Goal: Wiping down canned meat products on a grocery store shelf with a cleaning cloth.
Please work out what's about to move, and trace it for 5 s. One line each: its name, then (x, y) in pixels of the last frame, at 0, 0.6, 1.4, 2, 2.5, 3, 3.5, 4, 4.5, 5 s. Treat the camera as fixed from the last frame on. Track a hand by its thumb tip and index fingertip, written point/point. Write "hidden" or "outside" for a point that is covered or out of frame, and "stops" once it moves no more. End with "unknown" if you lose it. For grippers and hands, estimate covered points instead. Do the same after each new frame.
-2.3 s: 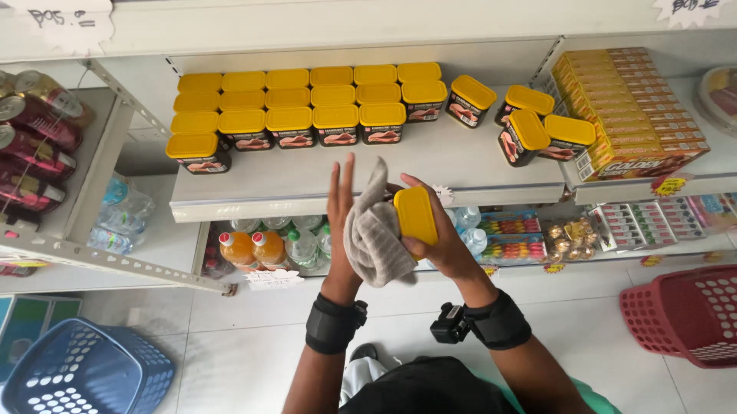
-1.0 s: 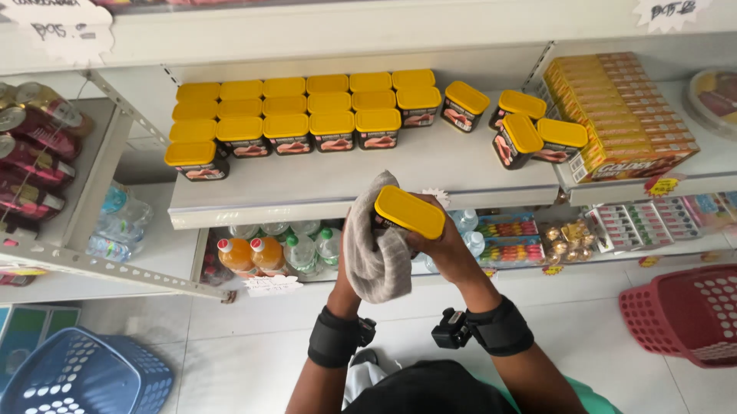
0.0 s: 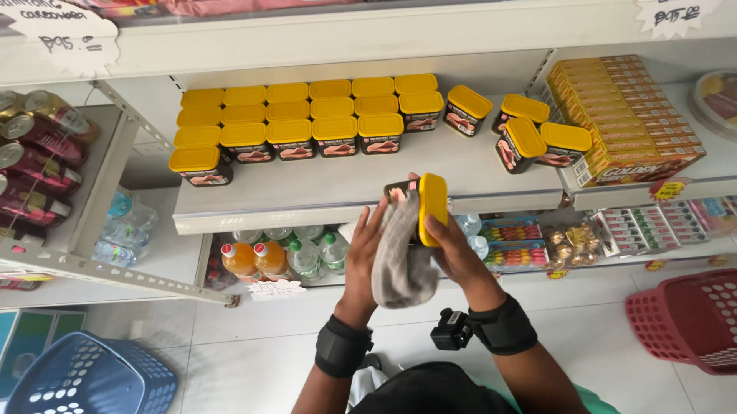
grey cleaning cloth: (402, 255) (406, 254) (380, 254) (377, 245) (387, 254) (398, 250) (401, 252) (393, 260) (376, 254) (378, 243)
black meat can with yellow lid: (418, 208) (429, 211) (406, 218) (427, 207) (430, 213) (421, 213) (421, 212) (416, 221) (416, 216) (421, 207)
left hand: (408, 248)/(403, 215) (420, 249)/(416, 212) (397, 253)/(386, 231) (391, 232)/(380, 205) (398, 237)/(384, 202) (402, 228)/(385, 195) (408, 229)/(393, 193) (397, 234)/(384, 199) (382, 243)/(370, 219) (386, 242)/(379, 222)
right hand: (433, 217)/(409, 196) (432, 225)/(415, 195) (443, 229)/(408, 196) (432, 212)/(425, 186) (456, 196)/(435, 190) (439, 200)/(418, 196) (434, 203)/(422, 198) (423, 211)/(417, 202) (420, 212)/(419, 197) (418, 220)/(428, 188)

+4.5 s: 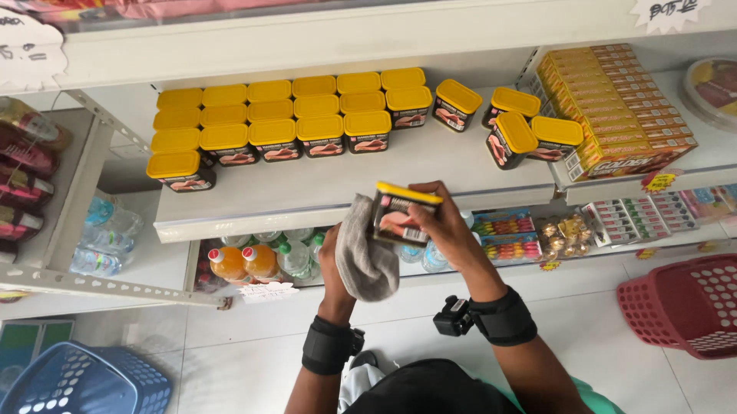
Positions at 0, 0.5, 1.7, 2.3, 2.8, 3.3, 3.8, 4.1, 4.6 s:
grey cleaning cloth: (366, 253) (368, 242) (420, 192) (415, 155) (412, 156) (445, 181) (388, 187) (365, 190) (347, 209)
black meat can with yellow lid: (405, 214) (410, 206) (420, 148) (411, 119) (406, 116) (414, 123) stops
black meat can with yellow lid: (511, 139) (511, 139) (511, 139) (511, 139) (511, 139) (499, 133) (387, 155) (366, 163) (383, 165)
left hand: (372, 242)/(359, 218) (376, 241)/(368, 220) (416, 192)/(419, 157) (409, 152)/(407, 134) (412, 151)/(409, 132) (441, 183)/(442, 151) (394, 184)/(383, 159) (370, 185)/(355, 162) (353, 206)/(327, 183)
right hand: (409, 210)/(408, 194) (407, 219)/(417, 184) (440, 175)/(424, 148) (428, 130)/(417, 123) (440, 142)/(442, 101) (476, 149)/(483, 131) (394, 165)/(390, 141) (369, 175)/(370, 142) (374, 181)/(383, 145)

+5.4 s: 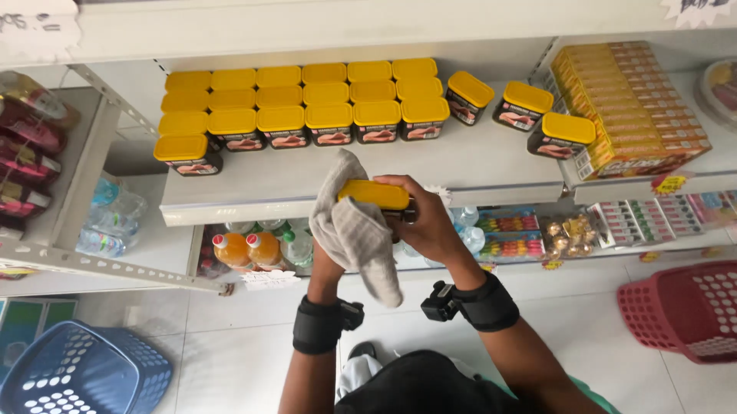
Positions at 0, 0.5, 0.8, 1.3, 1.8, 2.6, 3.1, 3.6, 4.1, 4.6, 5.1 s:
grey cleaning cloth: (355, 230) (363, 250) (368, 243) (377, 250) (397, 257) (376, 250) (363, 243) (374, 238) (405, 252) (370, 240) (371, 244)
black meat can with yellow lid: (377, 200) (390, 201) (373, 201) (400, 203) (405, 201) (408, 213) (410, 207) (380, 203) (409, 202) (403, 208) (413, 221)
left hand: (388, 235)/(355, 189) (357, 228)/(351, 203) (383, 229)/(357, 204) (395, 245)/(378, 206) (402, 247)/(396, 211) (379, 243)/(374, 221) (367, 237)/(363, 218) (385, 235)/(366, 211) (389, 240)/(395, 204) (377, 236)/(363, 212) (393, 241)/(390, 206)
right hand: (377, 225)/(373, 184) (393, 216)/(395, 176) (387, 208)/(406, 176) (386, 229)/(390, 174) (402, 224)/(397, 184) (415, 208)/(405, 191) (415, 213)/(398, 195) (393, 215)/(393, 185) (409, 230)/(399, 182) (413, 220)/(402, 205) (399, 242)/(402, 205)

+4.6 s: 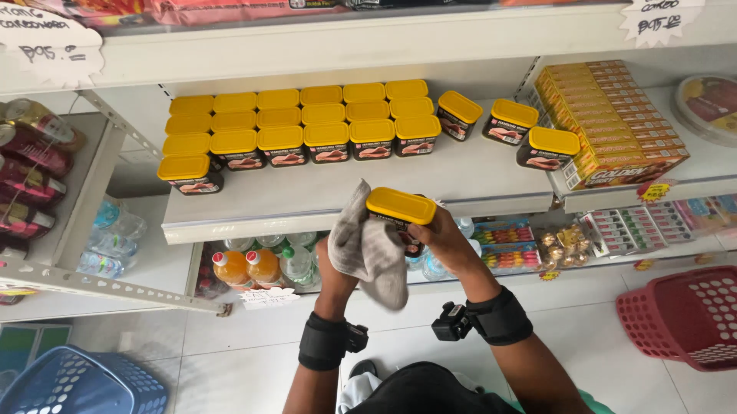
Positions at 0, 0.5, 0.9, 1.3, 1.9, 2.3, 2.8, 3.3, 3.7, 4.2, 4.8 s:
grey cleaning cloth: (368, 247) (369, 249) (387, 236) (373, 212) (409, 210) (365, 219) (277, 225) (260, 224) (284, 205) (439, 180) (445, 176)
black meat can with yellow lid: (400, 216) (409, 228) (405, 206) (404, 175) (396, 169) (344, 168) (244, 172) (225, 167) (240, 166) stops
black meat can with yellow lid: (458, 115) (458, 115) (458, 115) (458, 115) (458, 115) (458, 115) (458, 115) (458, 115) (458, 115) (459, 96) (473, 122)
left hand: (375, 243)/(361, 221) (391, 246)/(387, 212) (387, 233)/(383, 200) (373, 213)/(361, 184) (397, 208)/(397, 164) (354, 204)/(345, 164) (260, 201)/(240, 170) (243, 191)/(221, 164) (284, 198)/(258, 143) (460, 141)/(451, 94) (468, 135)/(462, 104)
right hand: (409, 227)/(399, 213) (396, 248)/(398, 213) (399, 235)/(400, 209) (398, 187)/(409, 157) (420, 191)/(420, 151) (376, 188)/(362, 166) (277, 186)/(262, 173) (260, 180)/(239, 163) (300, 179)/(274, 154) (465, 113)/(451, 91) (473, 115)/(467, 105)

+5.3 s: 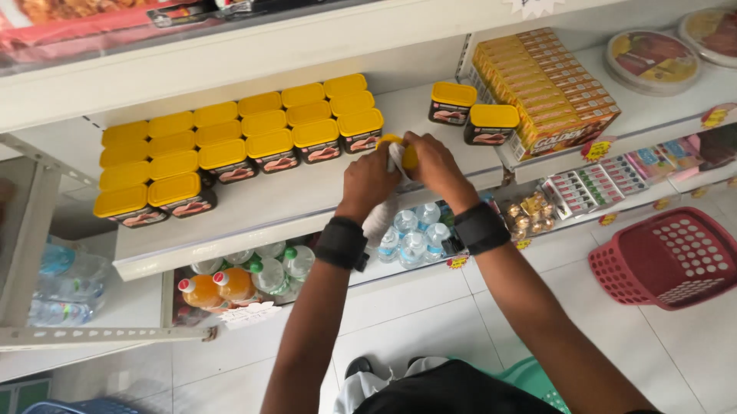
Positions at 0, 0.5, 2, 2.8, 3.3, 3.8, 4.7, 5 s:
grey cleaning cloth: (385, 195) (346, 226) (323, 238) (333, 251) (333, 246) (345, 248) (309, 248) (333, 244)
black meat can with yellow lid: (397, 155) (392, 176) (343, 214) (345, 217) (357, 229) (346, 233) (327, 230) (352, 224)
left hand: (396, 172)/(388, 145) (327, 230)/(327, 204) (334, 262)/(325, 237) (360, 257)/(320, 223) (348, 260)/(319, 225) (353, 271)/(344, 237) (339, 249)/(314, 238) (357, 261)/(345, 237)
right hand: (404, 169)/(404, 147) (386, 183)/(402, 162) (358, 248)/(342, 198) (361, 215)/(356, 201) (350, 238)/(352, 209) (350, 251)/(347, 220) (345, 247)/(340, 205) (350, 245)/(341, 200)

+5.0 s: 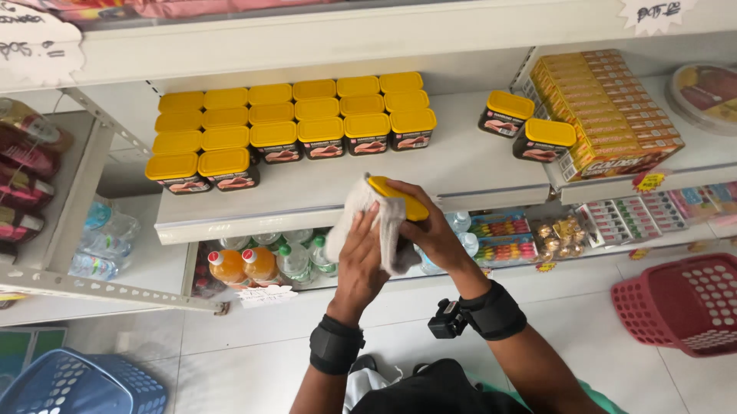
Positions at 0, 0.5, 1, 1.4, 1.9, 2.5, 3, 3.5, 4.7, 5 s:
grey cleaning cloth: (374, 225) (387, 269) (365, 246) (400, 240) (384, 257) (402, 275) (359, 236) (390, 248) (319, 211) (309, 207)
black meat can with yellow lid: (398, 209) (393, 218) (397, 224) (408, 231) (421, 238) (419, 239) (384, 215) (406, 224) (309, 172) (294, 175)
left hand: (395, 246)/(389, 220) (385, 246)/(368, 213) (360, 235)/(348, 218) (411, 262)/(414, 237) (390, 255)/(390, 236) (419, 274)/(395, 227) (385, 233)/(360, 206) (398, 260)/(377, 209) (329, 218)/(303, 181) (313, 217)/(295, 180)
right hand: (396, 229)/(390, 183) (401, 233)/(405, 196) (391, 255)/(397, 201) (405, 255)/(407, 225) (419, 261)/(414, 210) (428, 263)/(410, 208) (395, 240)/(402, 182) (406, 246)/(404, 180) (313, 181)/(309, 153) (300, 187)/(291, 159)

